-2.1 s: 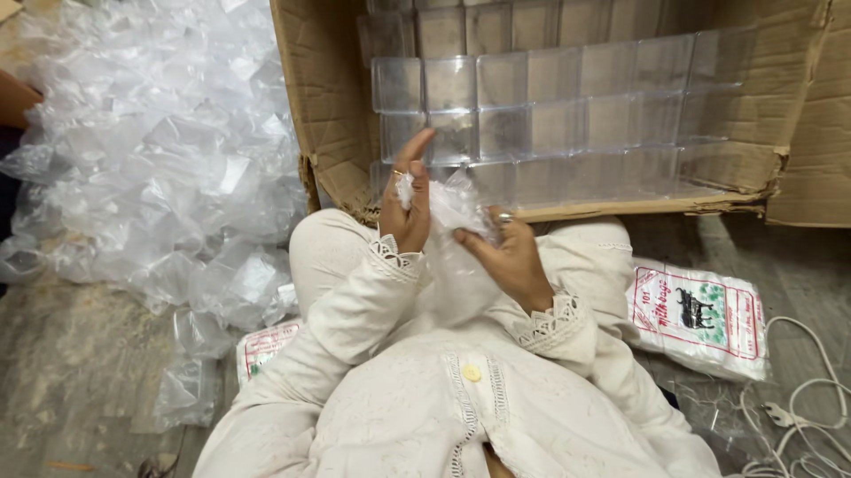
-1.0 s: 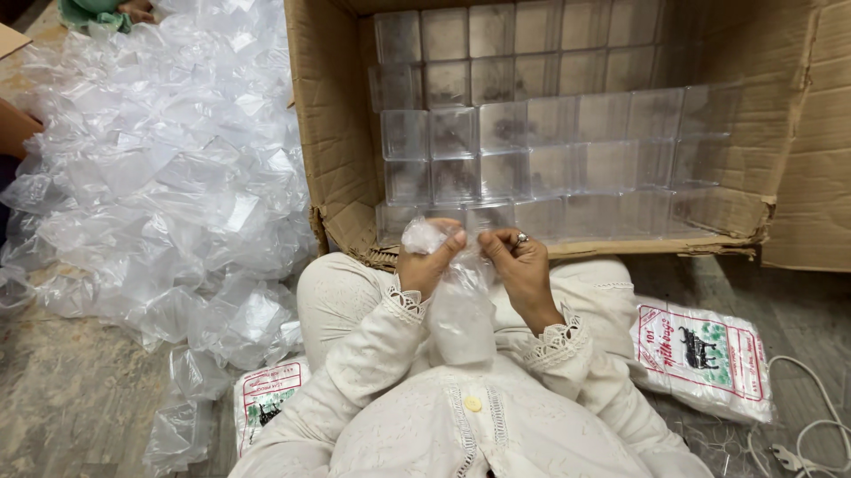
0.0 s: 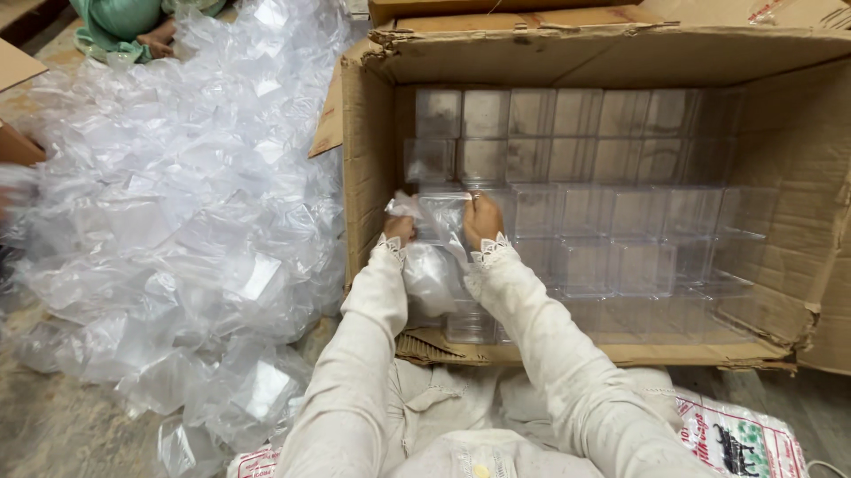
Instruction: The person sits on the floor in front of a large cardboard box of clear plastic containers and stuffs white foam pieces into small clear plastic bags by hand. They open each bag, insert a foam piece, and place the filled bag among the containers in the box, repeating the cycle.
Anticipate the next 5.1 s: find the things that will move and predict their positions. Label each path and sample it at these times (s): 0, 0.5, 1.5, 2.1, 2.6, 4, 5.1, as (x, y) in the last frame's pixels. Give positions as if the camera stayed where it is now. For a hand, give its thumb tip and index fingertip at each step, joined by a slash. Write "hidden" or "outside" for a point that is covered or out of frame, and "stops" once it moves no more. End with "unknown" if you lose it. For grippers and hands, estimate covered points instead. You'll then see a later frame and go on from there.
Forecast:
bunch of clear plastic bags: (423, 266) (344, 449) (287, 308) (421, 373) (450, 384) (464, 335) (373, 317)
clear plastic bag: (443, 239) (348, 394) hidden hidden hidden hidden hidden
clear plastic bag: hidden hidden hidden hidden (462, 370) (495, 277) hidden
clear plastic container: (443, 215) (351, 391) hidden hidden hidden hidden hidden
clear plastic container: (532, 210) (532, 210) (532, 210) (532, 210) (532, 210) (505, 263) hidden
left hand: (420, 189)/(419, 193) (307, 376)/(322, 377) (235, 242)/(259, 233) (403, 293)/(409, 290) (453, 309)/(453, 327) (464, 260)/(468, 269) (327, 280)/(341, 256)
right hand: (466, 191)/(465, 187) (379, 359)/(378, 361) (379, 314)/(376, 310) (432, 328)/(438, 297) (477, 313)/(473, 324) (502, 238)/(499, 240) (381, 308)/(383, 285)

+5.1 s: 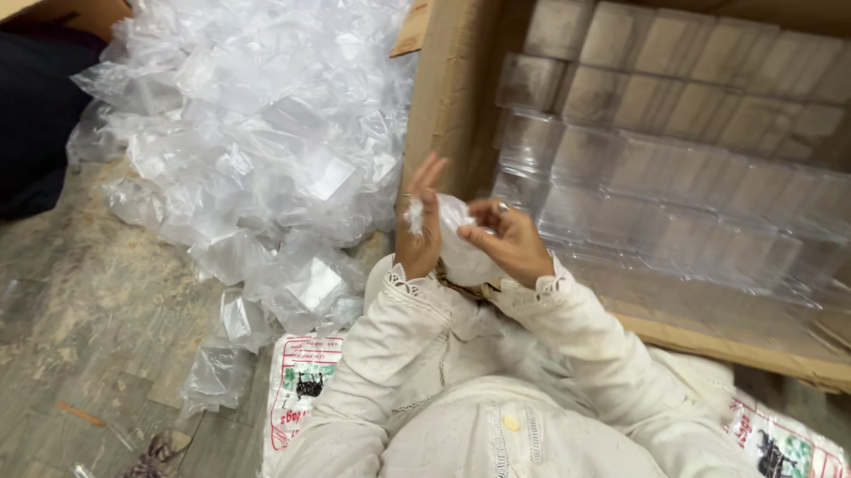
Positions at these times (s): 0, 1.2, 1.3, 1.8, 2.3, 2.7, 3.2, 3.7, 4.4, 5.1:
bunch of clear plastic bags: (456, 242) (547, 311) (551, 324) (574, 334) (539, 315) (615, 303) (572, 337) (383, 226) (488, 263) (576, 348)
clear plastic bag: hidden (567, 310) (574, 312) (589, 318) (593, 329) (673, 269) (620, 262) (364, 119) hidden hidden
clear plastic container: hidden (666, 166) (666, 166) (666, 166) (666, 166) (703, 238) (634, 264) (365, 105) hidden hidden
left hand: (421, 189)/(436, 167) (568, 259)/(563, 268) (567, 267)/(572, 278) (607, 267)/(589, 277) (592, 259)/(598, 259) (671, 207)/(666, 217) (598, 244)/(603, 248) (332, 135)/(330, 122) (475, 190)/(481, 180) (616, 285)/(620, 302)
right hand: (464, 235)/(469, 210) (604, 248)/(591, 259) (614, 259)/(602, 272) (644, 270)/(631, 278) (676, 290)/(672, 286) (752, 232)/(744, 236) (695, 258)/(687, 256) (540, 235)/(539, 240) (486, 251)/(495, 207) (656, 297)/(647, 298)

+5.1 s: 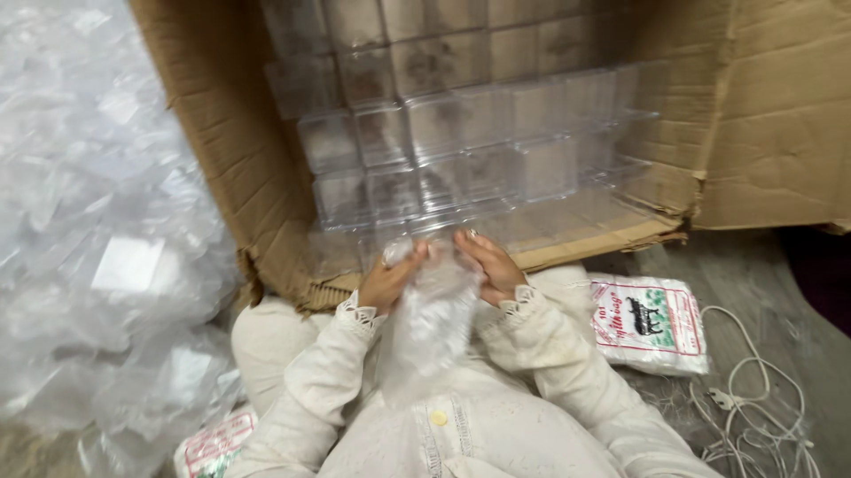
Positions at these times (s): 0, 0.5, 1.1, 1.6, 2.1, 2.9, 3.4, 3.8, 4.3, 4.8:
bunch of clear plastic bags: (412, 319) (516, 227) (418, 316) (156, 318) (211, 293) (413, 215) (388, 213) (366, 346) (360, 373) (360, 399)
clear plastic bag: (436, 308) (545, 200) (458, 249) (63, 232) hidden hidden hidden hidden hidden hidden
clear plastic container: (545, 166) (548, 160) (458, 236) (36, 224) hidden hidden hidden hidden hidden hidden
row of clear plastic containers: hidden hidden hidden hidden (456, 117) (525, 104) (515, 107) (487, 240) (478, 246) (495, 237)
clear plastic container: hidden hidden hidden hidden hidden hidden hidden (380, 263) (379, 270) (375, 288)
left hand: (421, 247)/(433, 259) (522, 133)/(509, 139) (429, 221)/(446, 238) (23, 230)/(88, 247) (185, 210)/(193, 208) (440, 144)/(404, 149) (400, 137)/(366, 146) (380, 286)/(348, 298) (353, 288)/(340, 281) (325, 312)/(341, 310)
right hand: (459, 241)/(452, 246) (578, 118)/(581, 134) (488, 183)/(486, 190) (331, 251)/(335, 249) (391, 215)/(396, 218) (596, 94)/(665, 40) (619, 104)/(658, 62) (567, 240)/(606, 190) (566, 241)/(624, 208) (376, 331)/(374, 319)

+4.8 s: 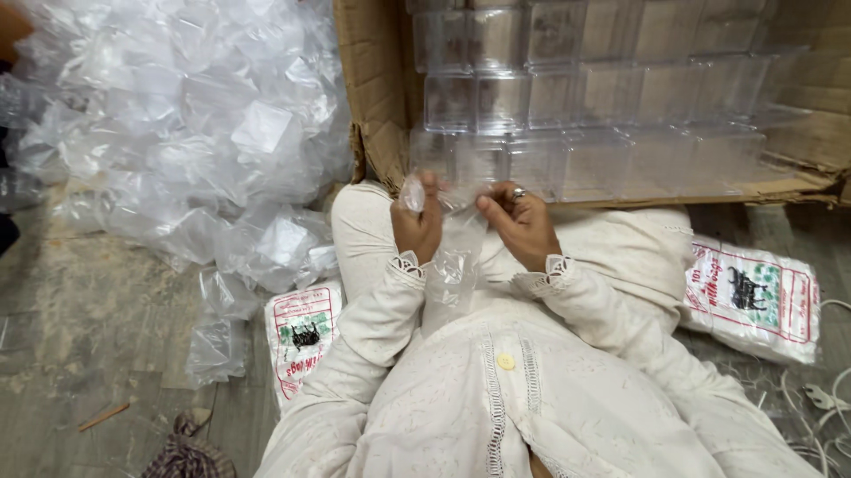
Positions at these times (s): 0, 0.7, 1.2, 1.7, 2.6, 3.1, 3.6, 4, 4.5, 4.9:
bunch of clear plastic bags: (445, 266) (459, 276) (468, 239) (388, 303) (199, 183) (381, 270) (369, 267) (428, 173) (411, 176) (488, 239)
clear plastic bag: (459, 252) (476, 256) (474, 191) (392, 247) (145, 123) hidden hidden hidden hidden hidden
clear plastic container: (479, 166) (479, 166) (472, 171) (391, 233) (143, 116) hidden hidden hidden hidden hidden
clear plastic container: (432, 159) (432, 159) (432, 159) (432, 159) (432, 159) (447, 144) (425, 149) (484, 154) stops
clear plastic container: (449, 102) (449, 102) (449, 102) (449, 102) (449, 102) (449, 102) (449, 102) (447, 98) (429, 114) (510, 185)
left hand: (431, 174)/(442, 183) (454, 218)/(466, 224) (446, 141)/(448, 145) (349, 240)/(352, 263) (161, 110)/(158, 141) (385, 222)/(388, 225) (372, 204)/(375, 206) (442, 101)/(420, 102) (416, 104)/(404, 106) (492, 199)/(489, 198)
right hand: (474, 204)/(472, 196) (495, 210)/(491, 221) (498, 154)/(502, 148) (403, 229)/(403, 235) (443, 186)/(443, 179) (419, 162)/(408, 139) (425, 156)/(419, 144) (586, 224)/(585, 179) (612, 286)/(668, 248) (507, 221)/(540, 164)

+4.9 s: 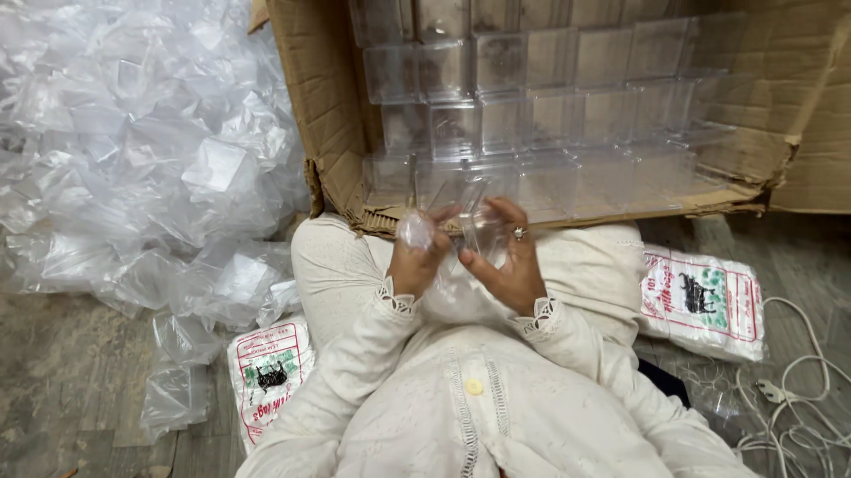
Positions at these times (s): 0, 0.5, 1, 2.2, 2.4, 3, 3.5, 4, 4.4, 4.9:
bunch of clear plastic bags: (445, 272) (447, 282) (444, 295) (394, 240) (391, 210) (398, 228) (380, 264) (410, 275) (418, 265) (421, 271)
clear plastic container: (463, 219) (459, 232) (451, 253) (441, 190) stops
clear plastic container: (388, 179) (388, 179) (388, 179) (388, 179) (389, 168) (394, 172) (397, 186) (771, 181) (748, 165) (739, 161)
left hand: (446, 234)/(445, 231) (463, 258)/(441, 184) (457, 246)/(452, 204) (392, 172)/(370, 155) (402, 170)/(371, 162) (405, 178)/(366, 166) (385, 208)/(364, 189) (430, 218)/(395, 191) (437, 210)/(415, 197) (438, 210)/(401, 212)
right hand: (461, 256)/(489, 199) (467, 280)/(487, 215) (460, 295)/(479, 219) (455, 236)/(421, 195) (460, 233)/(431, 195) (491, 236)/(499, 198) (450, 230)/(462, 185) (769, 187)/(828, 174) (765, 160)/(769, 146) (708, 168)/(763, 145)

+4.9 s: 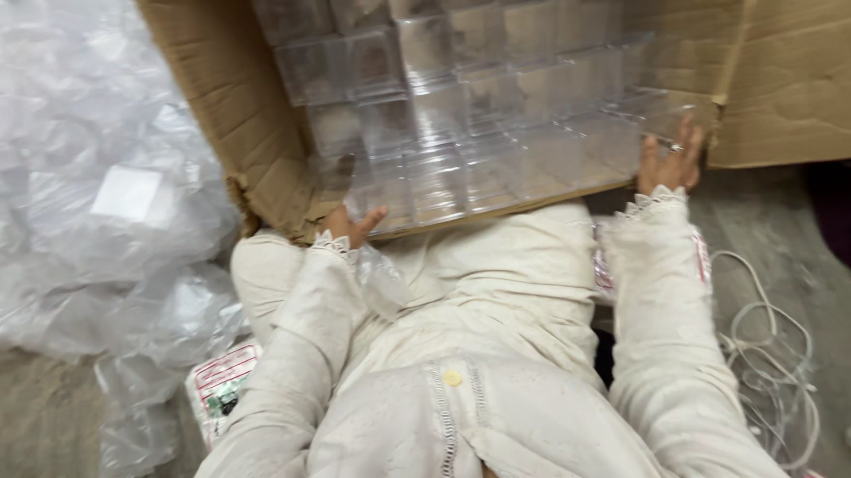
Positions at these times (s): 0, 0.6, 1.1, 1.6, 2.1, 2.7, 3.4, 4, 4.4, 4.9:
bunch of clear plastic bags: (378, 276) (343, 212) (350, 232) (337, 259) (358, 265) (371, 275) (371, 283) (319, 315) (384, 264) (308, 336)
clear plastic bag: hidden hidden hidden hidden hidden (384, 266) (388, 285) (377, 295) (389, 223) (316, 308)
clear plastic container: (383, 197) (383, 197) (383, 197) (383, 197) (383, 197) (383, 197) (383, 197) (383, 197) (383, 197) (307, 301)
left hand: (385, 212)/(350, 217) (349, 173)/(327, 177) (307, 159)/(310, 165) (282, 187)/(315, 167) (302, 200)/(346, 189) (368, 215)/(370, 229) (373, 232)/(372, 225) (315, 273)/(321, 289) (356, 176)/(357, 196) (270, 272)/(277, 280)
right hand: (646, 138)/(694, 110) (534, 178)/(554, 153) (458, 181)/(466, 158) (380, 208)/(386, 196) (364, 267)/(372, 222) (381, 223)/(380, 222) (394, 223)/(393, 227) (422, 237)/(427, 241) (407, 181)/(405, 172) (320, 264)/(324, 269)

